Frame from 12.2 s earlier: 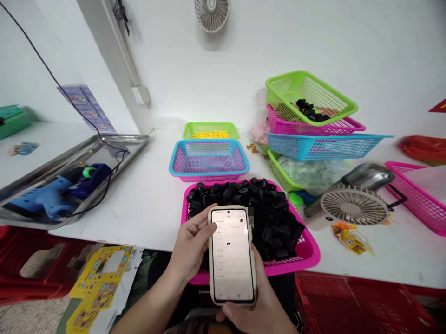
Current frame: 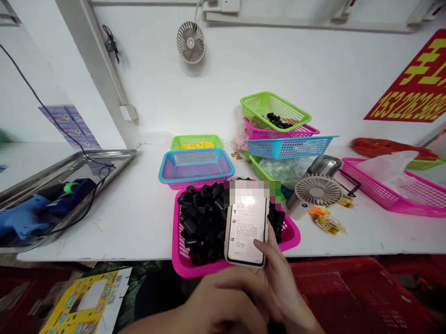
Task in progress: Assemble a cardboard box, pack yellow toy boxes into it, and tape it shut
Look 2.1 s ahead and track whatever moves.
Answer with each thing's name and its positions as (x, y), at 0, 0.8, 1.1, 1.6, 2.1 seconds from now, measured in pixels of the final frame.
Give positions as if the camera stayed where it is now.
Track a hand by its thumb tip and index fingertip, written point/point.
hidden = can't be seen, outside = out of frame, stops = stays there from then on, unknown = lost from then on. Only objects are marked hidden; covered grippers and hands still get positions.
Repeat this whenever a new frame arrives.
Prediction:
smartphone in cream case: (247, 227) (279, 256) (291, 267) (289, 278) (295, 279)
right hand: (252, 236)/(257, 213) (288, 272)/(289, 242) (301, 284)/(303, 255) (302, 302)/(293, 260) (315, 298)/(299, 260)

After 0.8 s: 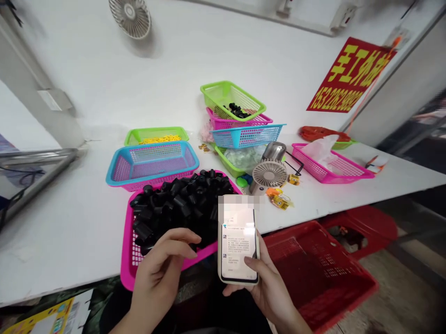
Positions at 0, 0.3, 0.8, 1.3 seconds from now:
smartphone in cream case: (238, 241) (250, 248) (247, 259) (251, 259)
left hand: (182, 245)/(195, 259) (205, 252)/(224, 253) (223, 255)/(235, 249) (215, 256)/(230, 250)
right hand: (243, 255)/(249, 225) (255, 262)/(261, 234) (254, 280)/(252, 241) (264, 273)/(257, 240)

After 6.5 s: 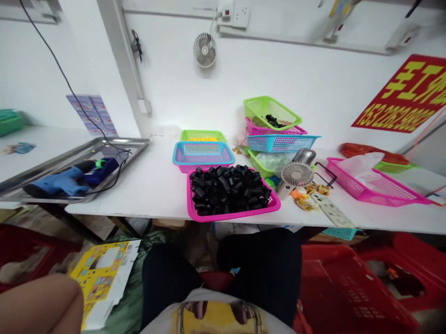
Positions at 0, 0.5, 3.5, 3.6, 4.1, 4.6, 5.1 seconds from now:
pink basket of black plastic parts: (231, 192) (231, 192) (231, 192) (231, 192) (236, 205) (319, 288) (280, 283)

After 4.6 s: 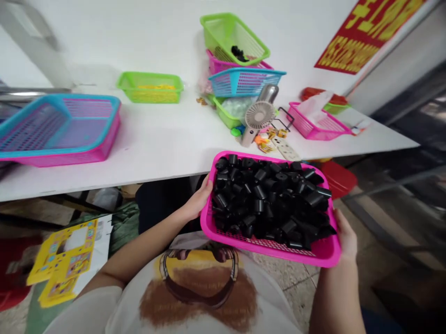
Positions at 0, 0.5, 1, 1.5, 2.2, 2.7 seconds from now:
pink basket of black plastic parts: (270, 206) (242, 212) (204, 214) (197, 210) (196, 220) (194, 218)
left hand: (213, 179)/(217, 170) (202, 192)/(204, 184) (152, 219)/(152, 209) (145, 212)/(145, 208) (149, 223)/(149, 215) (143, 220)/(149, 213)
right hand: (330, 208)/(321, 201) (290, 218)/(281, 215) (242, 197)/(239, 194) (226, 186)/(231, 192) (182, 180)/(182, 183) (216, 149)/(216, 150)

